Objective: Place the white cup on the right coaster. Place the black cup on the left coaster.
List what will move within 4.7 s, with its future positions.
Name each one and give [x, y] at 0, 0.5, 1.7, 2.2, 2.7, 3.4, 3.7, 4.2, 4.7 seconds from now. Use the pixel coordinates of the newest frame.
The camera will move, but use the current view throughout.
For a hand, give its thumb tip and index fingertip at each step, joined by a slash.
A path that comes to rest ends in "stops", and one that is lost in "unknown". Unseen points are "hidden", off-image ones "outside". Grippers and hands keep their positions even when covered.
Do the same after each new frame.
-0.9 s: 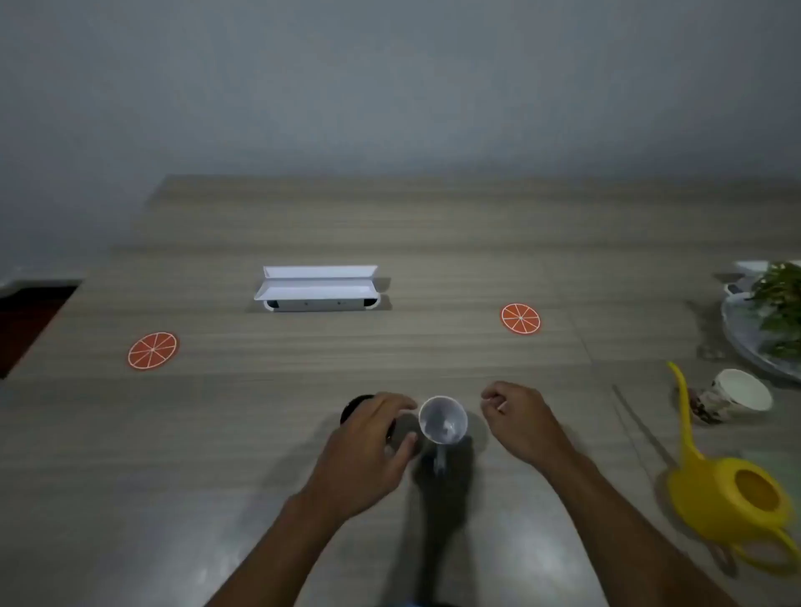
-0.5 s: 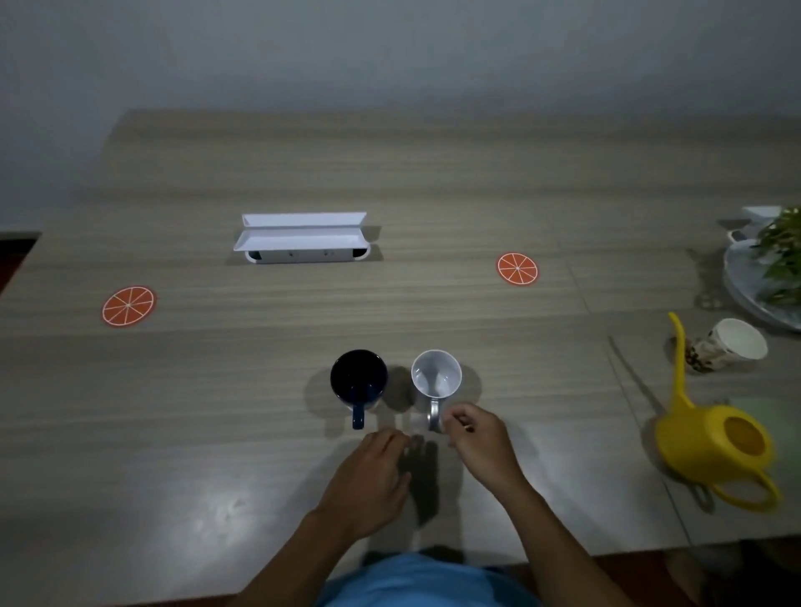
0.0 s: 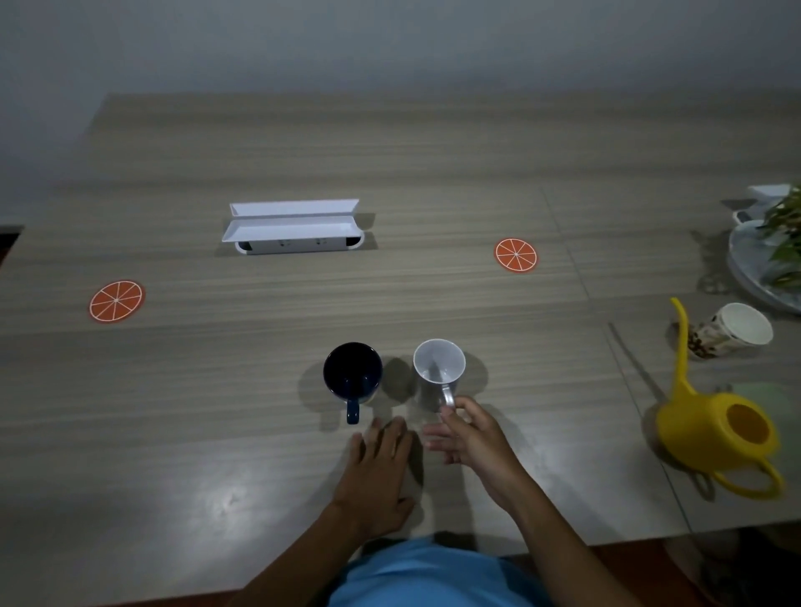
white cup: [439, 367] [500, 345] [528, 231] [528, 234] [528, 240] stops
left hand: [411, 495]/[406, 429] [451, 444]/[448, 395] [473, 349]/[457, 316] [471, 348]/[456, 314] [470, 350]/[456, 314] [468, 346]/[456, 318] [442, 400]/[438, 367] [359, 472]/[369, 435] [345, 425]/[352, 414]
right hand: [441, 409]/[438, 415] [501, 376]/[497, 379] [537, 252]/[535, 258] [537, 250]/[533, 254] [536, 253]/[532, 257] [521, 330]/[517, 315] [495, 381]/[489, 374] [405, 448]/[426, 398] [399, 455]/[429, 401]

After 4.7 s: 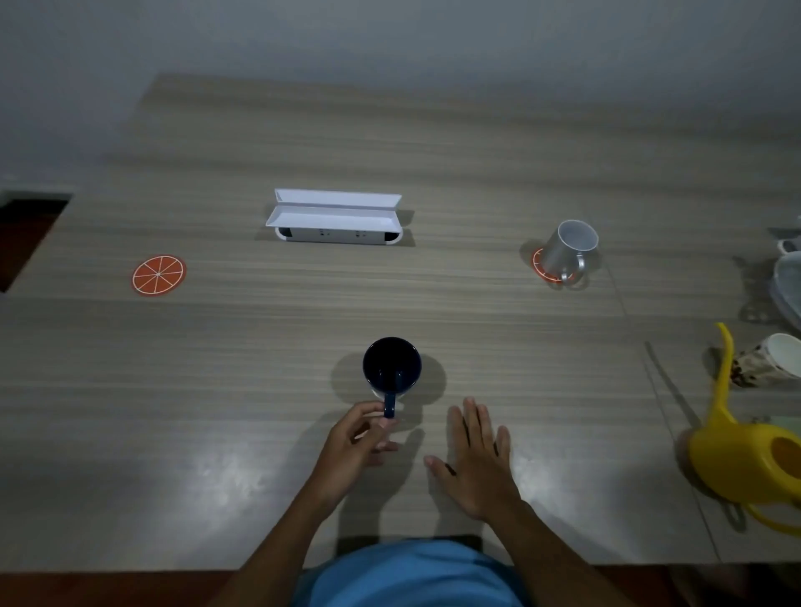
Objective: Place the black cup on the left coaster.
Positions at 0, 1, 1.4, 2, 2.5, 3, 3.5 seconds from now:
black cup: [392, 368] [313, 377] [195, 360] [138, 293] [125, 258] [133, 248] [131, 251]
left hand: [384, 419]/[390, 409] [296, 405]/[316, 425] [173, 386]/[202, 376] [111, 309]/[144, 310] [96, 261]/[133, 273] [103, 249]/[136, 256] [100, 255]/[133, 258]
right hand: [430, 454]/[461, 404] [362, 446]/[378, 403] [253, 439]/[272, 376] [218, 421]/[255, 363] stops

